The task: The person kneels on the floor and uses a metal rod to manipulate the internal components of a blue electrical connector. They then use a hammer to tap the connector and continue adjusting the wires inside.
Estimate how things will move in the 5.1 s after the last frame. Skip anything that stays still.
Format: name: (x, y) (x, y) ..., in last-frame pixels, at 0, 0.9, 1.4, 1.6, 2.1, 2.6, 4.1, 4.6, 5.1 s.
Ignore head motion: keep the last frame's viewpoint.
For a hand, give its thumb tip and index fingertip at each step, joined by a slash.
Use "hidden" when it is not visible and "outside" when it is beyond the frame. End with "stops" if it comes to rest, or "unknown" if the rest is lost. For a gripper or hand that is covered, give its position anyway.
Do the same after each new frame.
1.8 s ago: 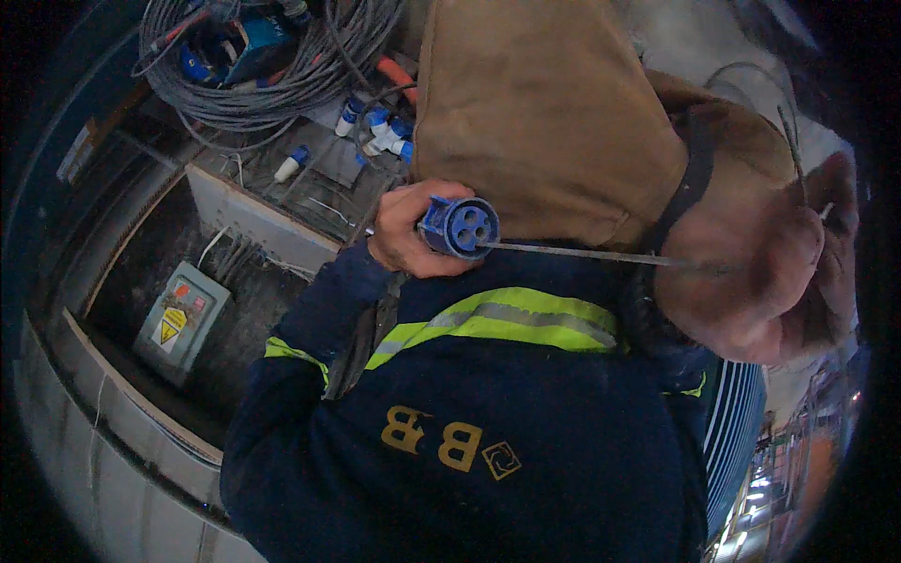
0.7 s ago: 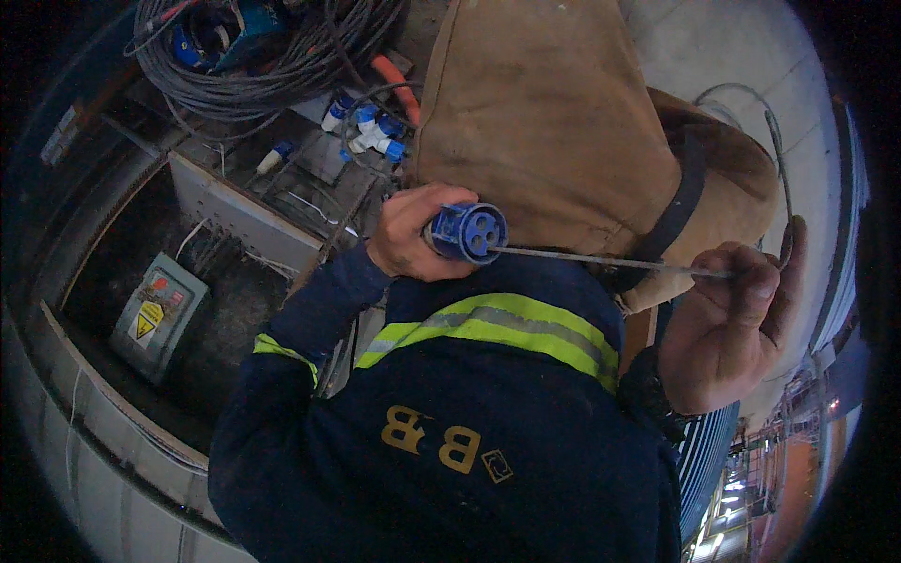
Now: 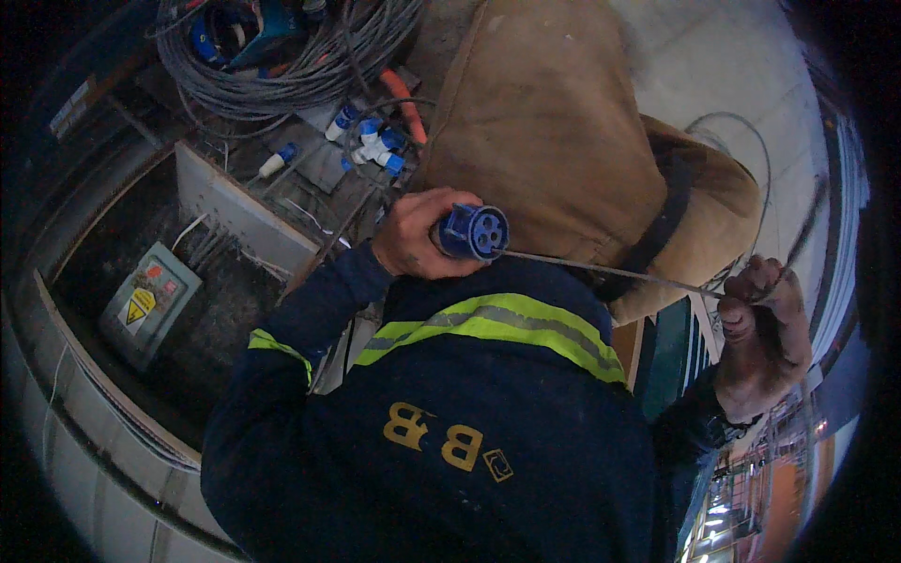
blue and white electrical connector with cable: (472, 232) (473, 235) (467, 236) (467, 235) (466, 235) (466, 237) (430, 233) (438, 232) (474, 248)
thin bent metal rod: (679, 284) (678, 265) (666, 305) (660, 297) (665, 288) (669, 282) (677, 274) (621, 279) (679, 290)
left hand: (481, 257)/(478, 208) (481, 258)/(478, 207) (475, 262)/(475, 207) (472, 263)/(473, 207) (474, 262)/(472, 205) (476, 261)/(472, 206) (442, 265)/(435, 206) (455, 258)/(444, 208) (487, 276)/(472, 220)
right hand: (721, 306)/(757, 265) (784, 325)/(731, 277) (740, 358)/(740, 286) (735, 340)/(745, 282) (720, 315)/(748, 275) (733, 298)/(793, 234) (748, 275)/(752, 224) (727, 264)/(726, 207) (754, 285)/(749, 195)

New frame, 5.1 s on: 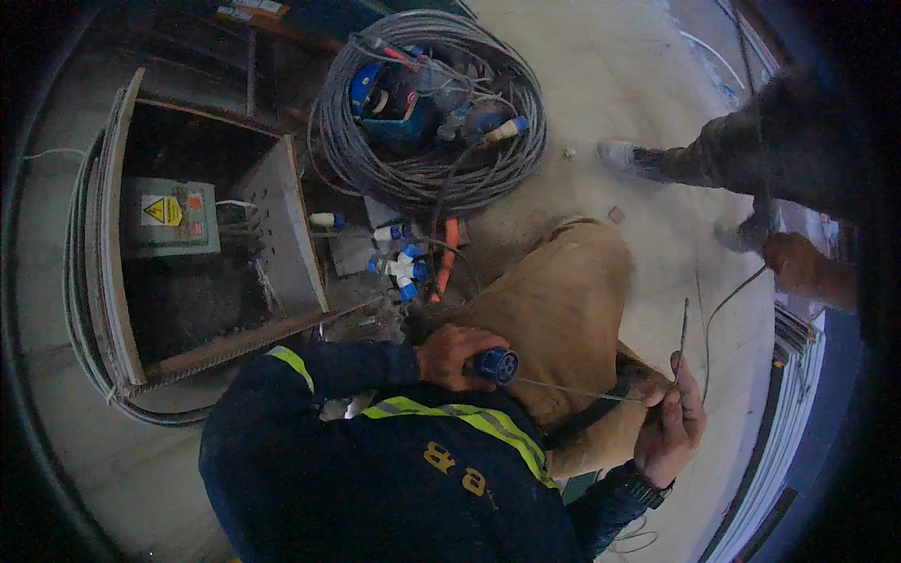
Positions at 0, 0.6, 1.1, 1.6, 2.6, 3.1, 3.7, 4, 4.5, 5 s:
thin bent metal rod: (631, 398) (628, 379) (625, 386) (624, 382) (628, 386) (637, 392) (618, 390) (678, 412) (537, 334) (536, 343)
left hand: (488, 389)/(504, 345) (497, 384)/(512, 341) (496, 386)/(511, 341) (498, 386)/(511, 342) (489, 382)/(505, 335) (476, 384)/(496, 335) (480, 385)/(499, 333) (474, 384)/(504, 339) (487, 381)/(504, 333) (467, 389)/(490, 345)
right hand: (674, 390)/(677, 354) (670, 384)/(674, 367) (667, 400)/(667, 385) (672, 385)/(672, 375) (637, 386)/(653, 386) (642, 414)/(653, 396) (644, 399)/(657, 389) (686, 410)/(691, 393) (482, 382)/(520, 341) (484, 378)/(516, 351)

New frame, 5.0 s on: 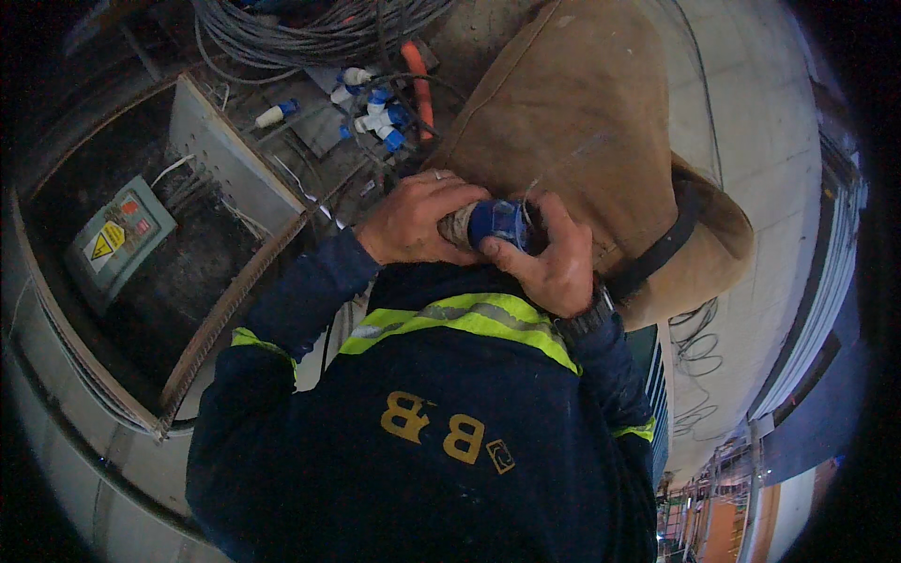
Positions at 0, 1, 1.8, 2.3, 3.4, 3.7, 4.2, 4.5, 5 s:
blue and white electrical connector with cable: (486, 225) (337, 76) (464, 139) (439, 37) (412, 58) (387, 70) (360, 83) (361, 70) (374, 49)
thin bent metal rod: (542, 183) (691, 224) hidden hidden (626, 217) stops
left hand: (471, 259)/(483, 194) (317, 100)/(329, 69) (439, 175)/(440, 126) (424, 110)/(419, 97) (419, 125)/(408, 117) (409, 134)/(398, 119) (340, 100)/(353, 83) (322, 29)/(352, 37) (338, 15)/(376, 31)
right hand: (482, 247)/(518, 197) (694, 255)/(673, 258) (474, 170)/(460, 88) (416, 10)/(423, 19) (412, 95)/(430, 75) (408, 109)/(409, 86) (398, 127)/(381, 96) (389, 115)/(384, 72) (395, 70)/(396, 44)

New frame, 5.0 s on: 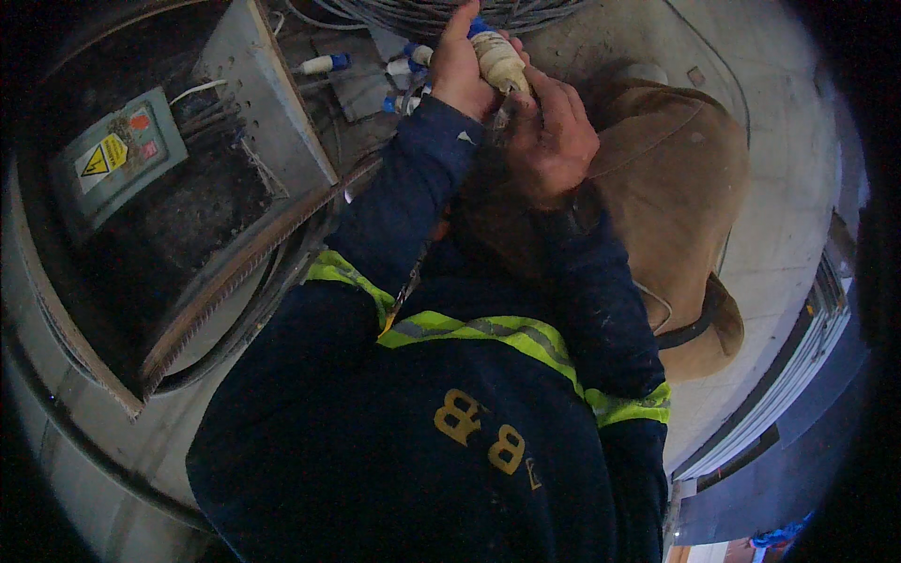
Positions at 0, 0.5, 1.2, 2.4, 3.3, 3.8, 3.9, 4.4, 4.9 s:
blue and white electrical connector with cable: (496, 56) (492, 61) (580, 118) (584, 123) (520, 105) (540, 78) (543, 78) (533, 58) (516, 84)
thin bent metal rod: (662, 304) (662, 304) (662, 304) (662, 304) (662, 304) (662, 304) (662, 304) (766, 359) (798, 244)
left hand: outside/(498, 35) outside/(486, 10) (602, 60)/(580, 65) (583, 176)/(564, 126) (509, 121)/(504, 102) (518, 108)/(513, 87) (518, 108)/(512, 88) (513, 83)/(502, 76) (504, 112)/(486, 104)
right hand: (515, 92)/(530, 68) (551, 107)/(567, 76) (716, 227)/(705, 205) (703, 233)/(699, 213) (690, 239)/(689, 221) (661, 334)/(682, 322) (632, 328)/(662, 314) (737, 371)/(748, 358) (793, 278)/(792, 264)

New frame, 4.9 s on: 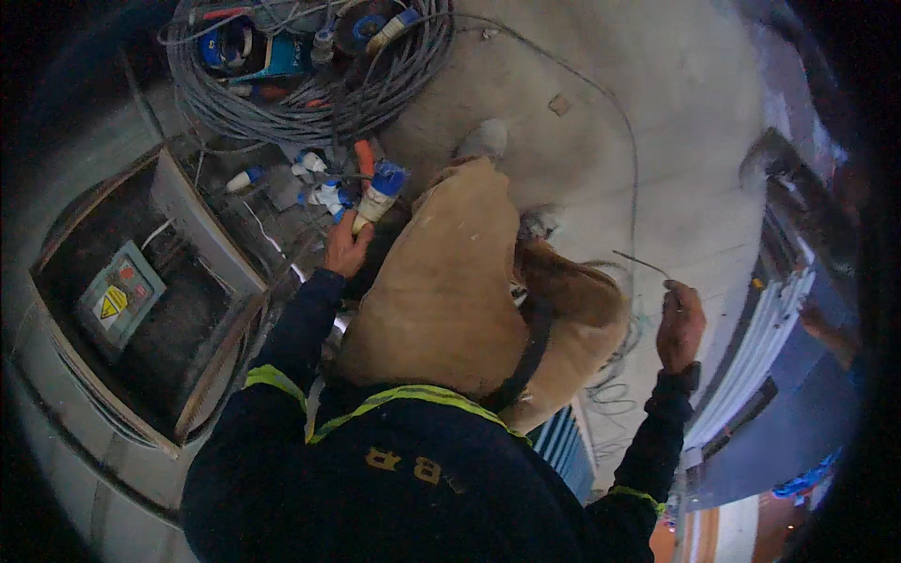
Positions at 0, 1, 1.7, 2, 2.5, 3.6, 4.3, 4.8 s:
blue and white electrical connector with cable: (379, 194) (545, 110) (532, 94) (530, 87) (535, 87) stops
thin bent metal rod: (662, 274) (697, 214) (697, 145) (692, 93) stops
claw hammer: hidden hidden (767, 218) (767, 218) (675, 70) (589, 14) (608, 29) (577, 45)
left hand: (370, 225)/(361, 216) (527, 134)/(513, 126) (495, 103)/(484, 92) (492, 94)/(483, 94) (484, 101)/(481, 95) (488, 93)/(481, 86) stops
right hand: (672, 299)/(670, 286) (696, 230)/(695, 229) (690, 202)/(695, 195) (703, 202)/(707, 188) (678, 99)/(695, 86) (578, 112)/(584, 108) (582, 118)/(586, 104) (576, 120)/(588, 107)

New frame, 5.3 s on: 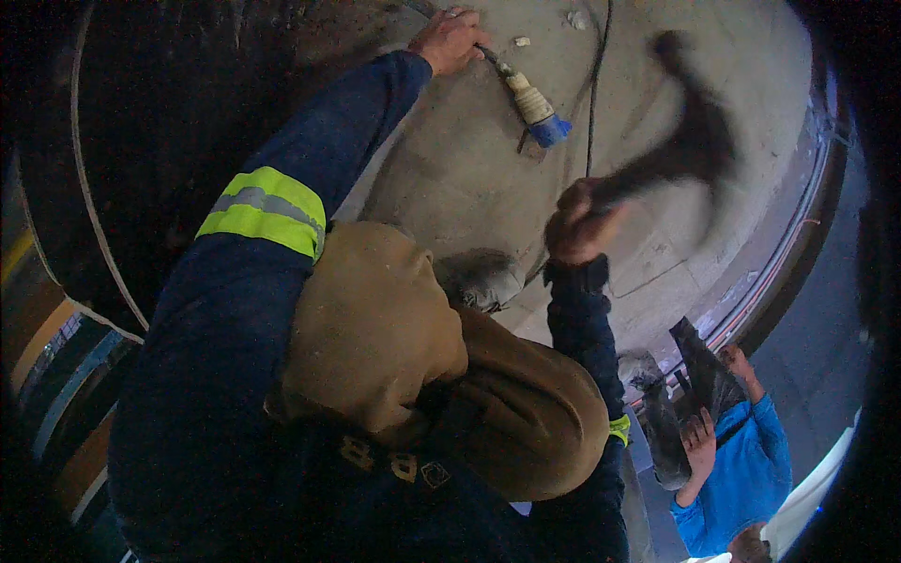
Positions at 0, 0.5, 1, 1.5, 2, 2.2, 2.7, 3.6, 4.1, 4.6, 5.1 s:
blue and white electrical connector with cable: (536, 110) (532, 108) (532, 109) (527, 118) (565, 148) (581, 147) (626, 171) (656, 125) (608, 167) (608, 180) (611, 171)
claw hammer: (664, 162) (700, 192) (669, 147) (611, 153) (595, 210) (608, 221) (608, 221) hidden hidden hidden hidden
left hand: (478, 55)/(485, 43) (477, 53)/(482, 42) (476, 53)/(482, 42) (472, 53)/(483, 40) (462, 28)/(485, 13) (436, 19)/outside (449, 27)/outside (525, 125)/(694, 29) (485, 166)/(621, 107) (482, 166)/(624, 105) (474, 137)/(618, 85)
right hand: (572, 179)/(586, 180) (590, 183)/(597, 180) (573, 180)/(595, 175) (575, 208)/(591, 212) (583, 245)/(602, 244) (604, 210)/(617, 165) (618, 232)/(656, 161) (627, 160)/(687, 131) (548, 213)/(660, 150) (546, 235)/(671, 147) (581, 228)/(663, 157)

